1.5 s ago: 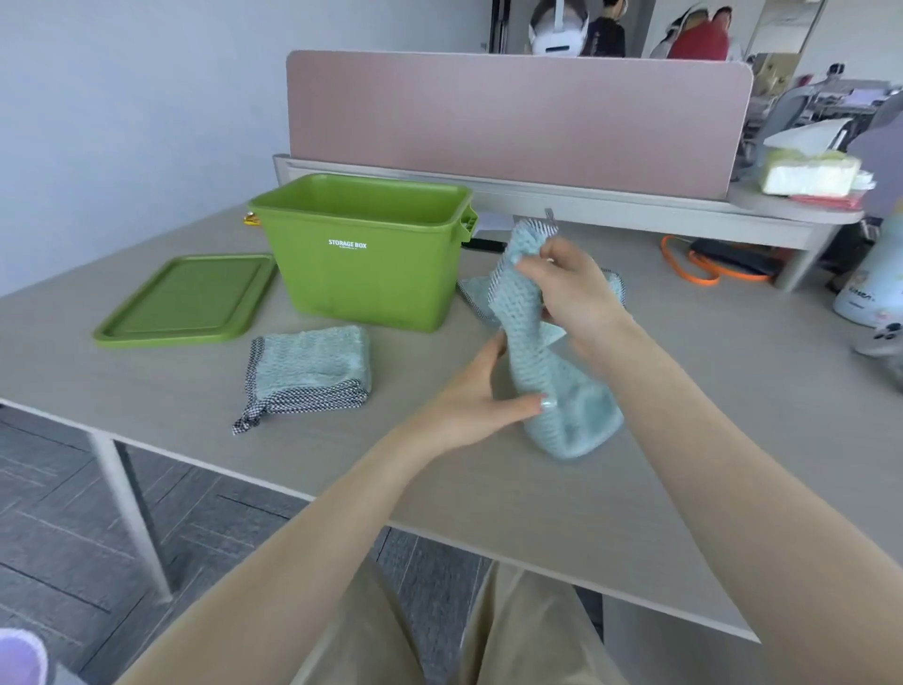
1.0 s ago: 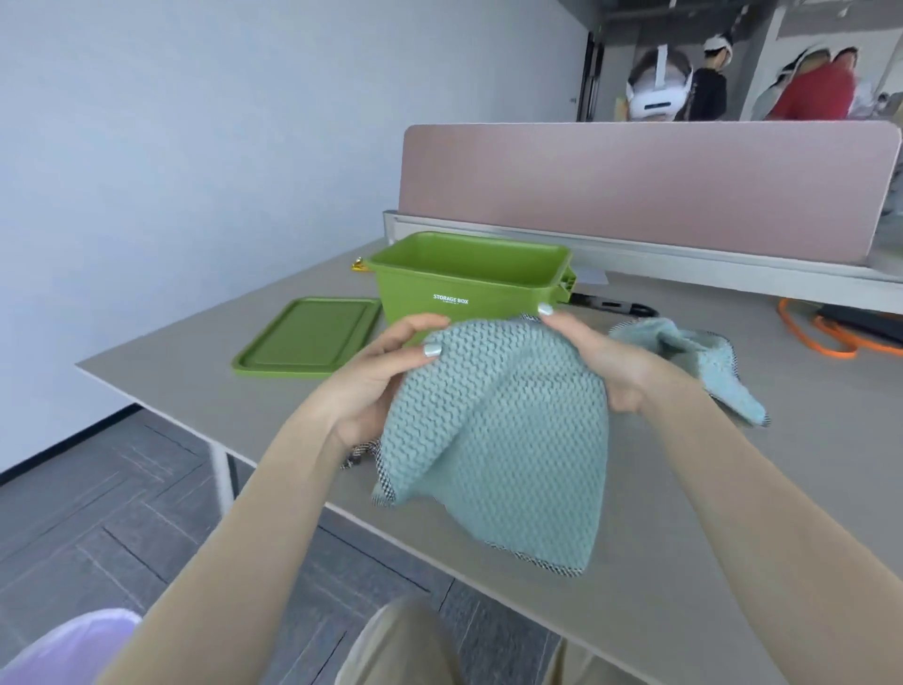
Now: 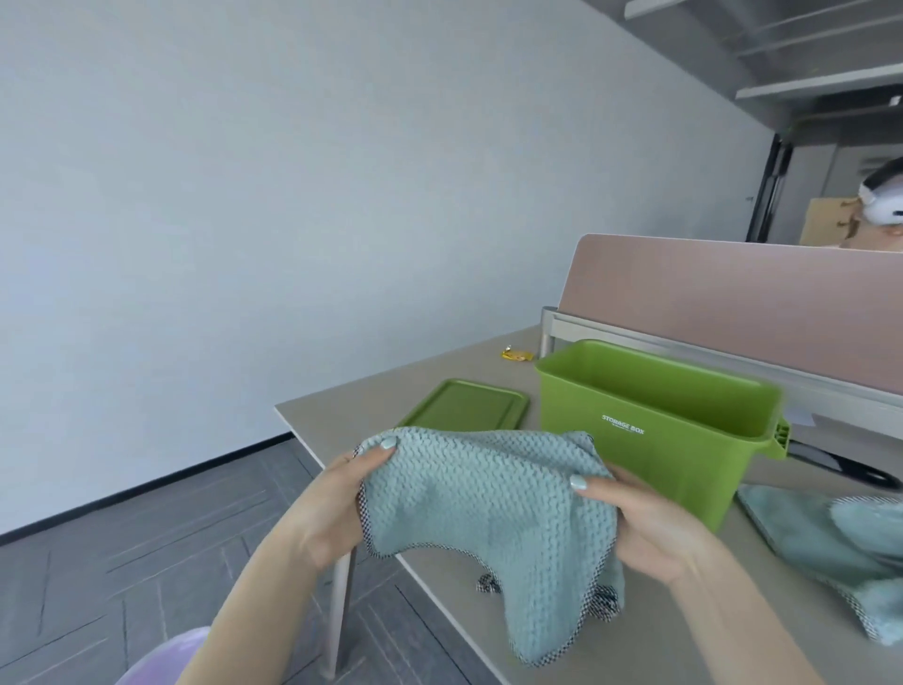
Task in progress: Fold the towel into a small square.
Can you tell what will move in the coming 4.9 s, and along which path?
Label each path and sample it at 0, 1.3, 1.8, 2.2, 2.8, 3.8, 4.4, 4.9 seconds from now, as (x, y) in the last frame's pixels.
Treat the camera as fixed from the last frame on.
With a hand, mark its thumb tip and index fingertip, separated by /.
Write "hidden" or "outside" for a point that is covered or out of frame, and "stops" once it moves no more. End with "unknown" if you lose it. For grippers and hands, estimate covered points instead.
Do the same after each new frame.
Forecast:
teal towel with checkered trim: (501, 508) (399, 486) (385, 487) (348, 461) (313, 424) (382, 479) (391, 488) (391, 482)
left hand: (397, 447)/(425, 450) (353, 525)/(395, 521) (280, 469)/(316, 463) (244, 404)/(239, 436) (362, 317)/(357, 327) (294, 405)/(390, 437) (346, 428)/(361, 439) (338, 418)/(344, 455)
right hand: (567, 493)/(527, 464) (446, 399)/(413, 403) (471, 413)/(443, 413) (471, 426)/(468, 421) (354, 403)/(345, 370) (417, 388)/(374, 409) (408, 430)/(393, 429) (416, 418)/(411, 434)

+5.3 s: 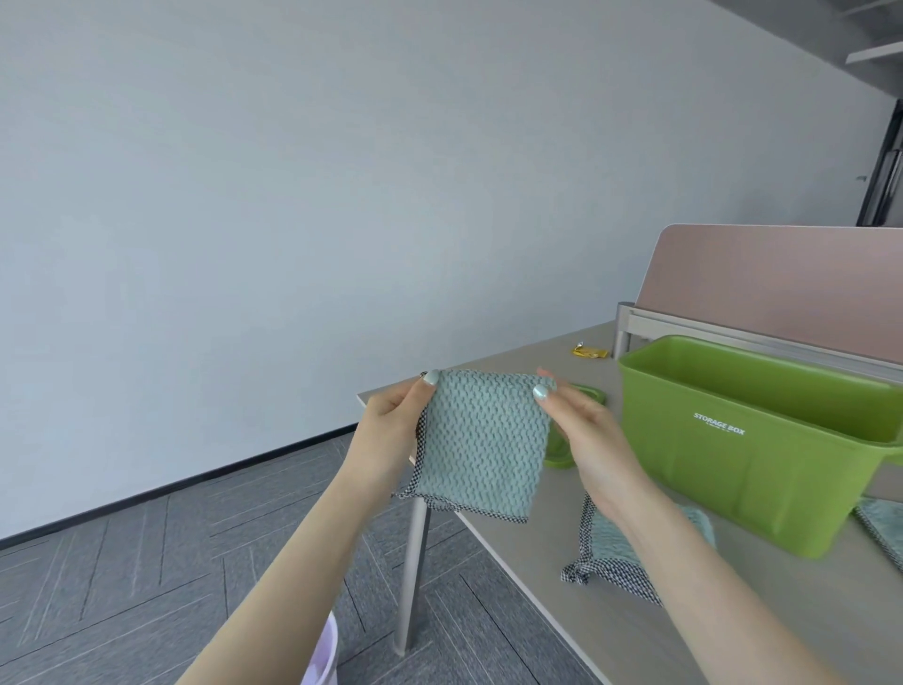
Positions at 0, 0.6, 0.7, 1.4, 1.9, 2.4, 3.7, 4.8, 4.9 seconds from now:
teal towel with checkered trim: (480, 443) (488, 460) (495, 466) (457, 456) (455, 457) (464, 445) (458, 424) (459, 429) (450, 431)
left hand: (436, 370)/(454, 405) (436, 382)/(464, 400) (444, 393)/(470, 410) (428, 401)/(459, 420) (433, 400)/(459, 434) (434, 395)/(477, 416) (440, 432)/(466, 404) (431, 396)/(450, 398) (420, 386)/(442, 382)
right hand: (529, 389)/(520, 372) (526, 402)/(508, 413) (529, 395)/(508, 408) (453, 493)/(448, 466) (464, 495)/(459, 491) (452, 490)/(455, 470) (470, 463)/(464, 452) (445, 482)/(452, 493) (484, 448)/(486, 457)

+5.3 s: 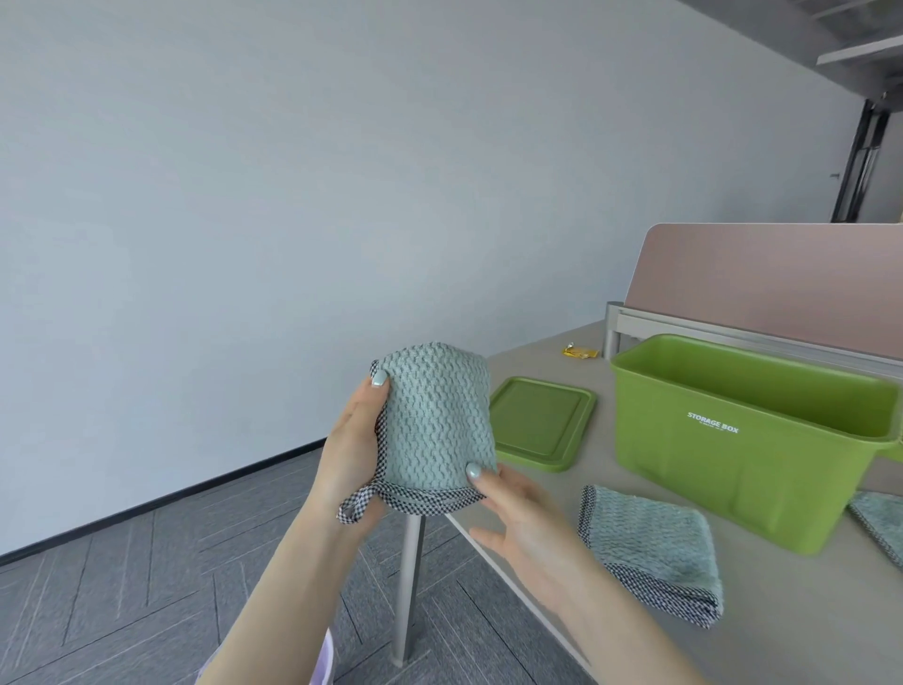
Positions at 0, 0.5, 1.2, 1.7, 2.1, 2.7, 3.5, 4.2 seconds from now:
teal towel with checkered trim: (432, 428) (481, 444) (720, 527) (841, 623) (867, 632) (834, 650) stops
teal towel with checkered trim: hidden hidden outside outside outside outside outside (684, 561)
left hand: (394, 374)/(419, 367) (465, 471)/(472, 399) (659, 563)/(692, 476) (766, 602)/(779, 531) (881, 645)/(800, 551) outside/(827, 568) outside/(892, 527) (551, 439)/(621, 461)
right hand: (466, 468)/(450, 459) (538, 458)/(513, 444) (745, 520)/(747, 502) (870, 630)/(875, 571) outside outside outside (816, 501)/(797, 515)

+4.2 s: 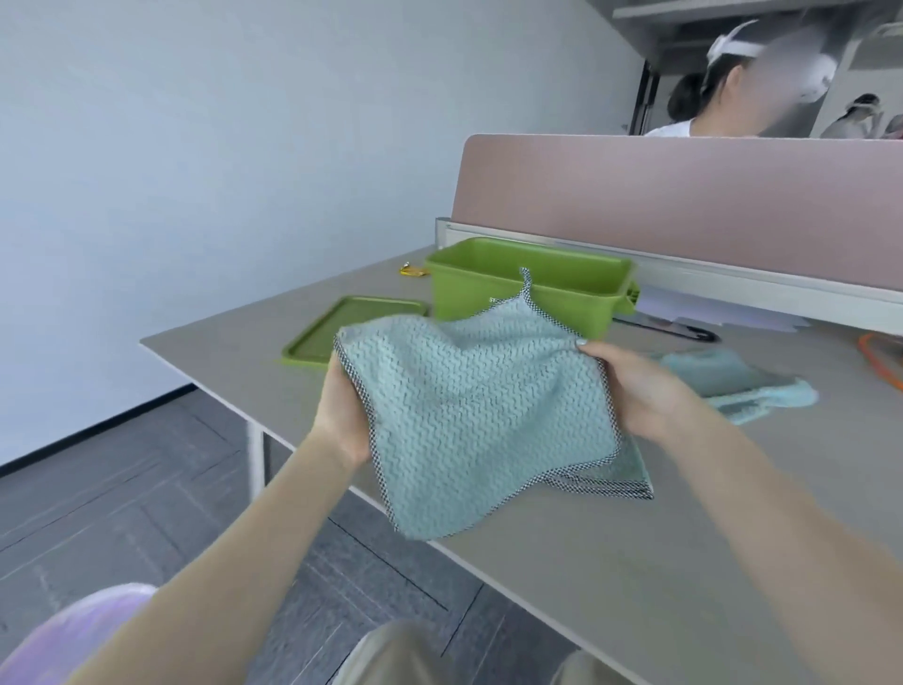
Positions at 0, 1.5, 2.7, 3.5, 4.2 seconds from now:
teal towel with checkered trim: (473, 410) (431, 366) (373, 354) (420, 362) (390, 367)
left hand: (358, 329)/(423, 337) (257, 360)/(302, 363) (378, 236)/(407, 195) (336, 330)/(406, 349) (334, 331)/(336, 332)
right hand: (571, 347)/(558, 360) (551, 367)/(524, 362) (395, 376)/(385, 347) (409, 296)/(402, 298) (384, 320)/(380, 323)

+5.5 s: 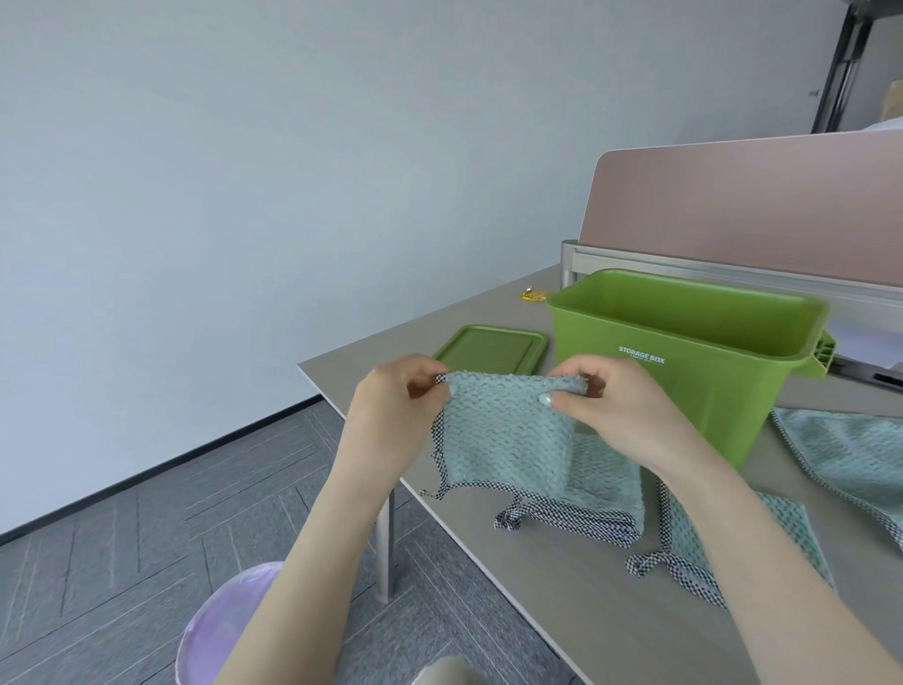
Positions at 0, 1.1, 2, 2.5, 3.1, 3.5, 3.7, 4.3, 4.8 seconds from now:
teal towel with checkered trim: (508, 431) (644, 474) (764, 531) (757, 535) stops
teal towel with checkered trim: (851, 459) (851, 459) (851, 459) (851, 459) outside (863, 374) (786, 373) (556, 382) (418, 372)
left hand: (448, 382)/(456, 374) (591, 420)/(556, 361) (686, 470)/(667, 450) (832, 593)/(777, 498) (861, 616)/(782, 504) (783, 406)/(793, 427) (703, 394)/(796, 445) (499, 286)/(508, 275) (289, 290)/(370, 296)
right hand: (537, 395)/(539, 393) (648, 517)/(653, 414) (806, 581)/(779, 501) (837, 546)/(804, 493) outside/(898, 510) outside (873, 209)/(842, 214) (629, 327)/(601, 344) (467, 317)/(468, 339)

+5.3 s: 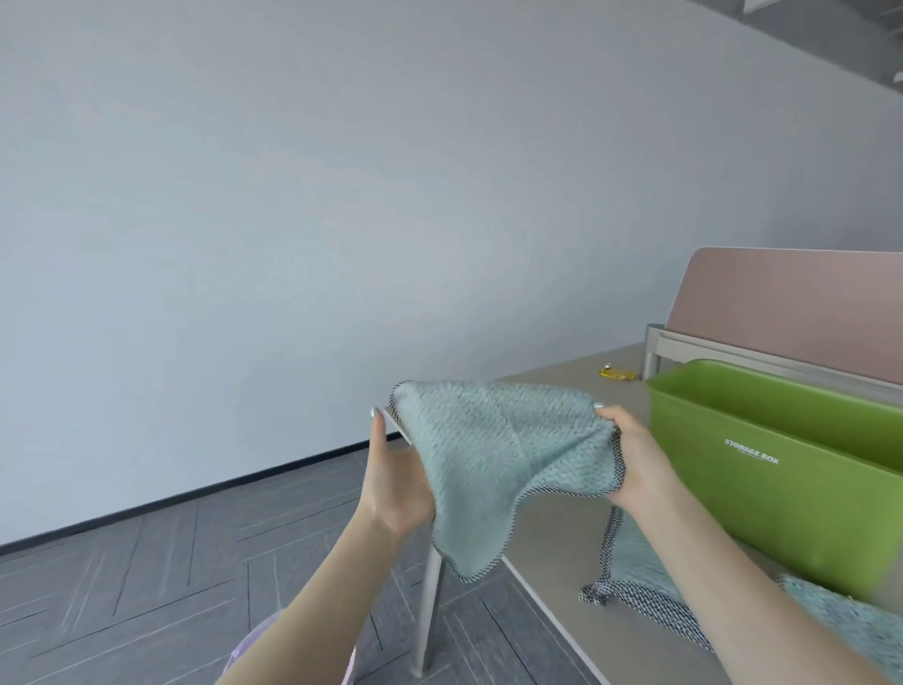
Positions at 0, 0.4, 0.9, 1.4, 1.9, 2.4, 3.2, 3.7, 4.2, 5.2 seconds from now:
teal towel with checkered trim: (494, 452) (458, 450) (396, 432) (432, 420) (416, 435) (446, 483) (497, 452) (511, 470) (489, 465) (791, 538)
left hand: (385, 402)/(462, 412) (404, 394)/(441, 391) (300, 383)/(347, 376) (332, 365)/(343, 377) (459, 359)/(460, 374) (379, 396)/(417, 413) (437, 404)/(490, 421) (471, 417)/(488, 426) (433, 409)/(451, 425) (722, 469)/(752, 510)
right hand: (583, 408)/(571, 418) (560, 409)/(519, 431) (480, 420)/(463, 415) (530, 399)/(522, 401) (454, 426)/(451, 394) (452, 429)/(435, 419) (521, 411)/(510, 406) (534, 422)/(520, 416) (558, 422)/(536, 427) (820, 579)/(801, 528)

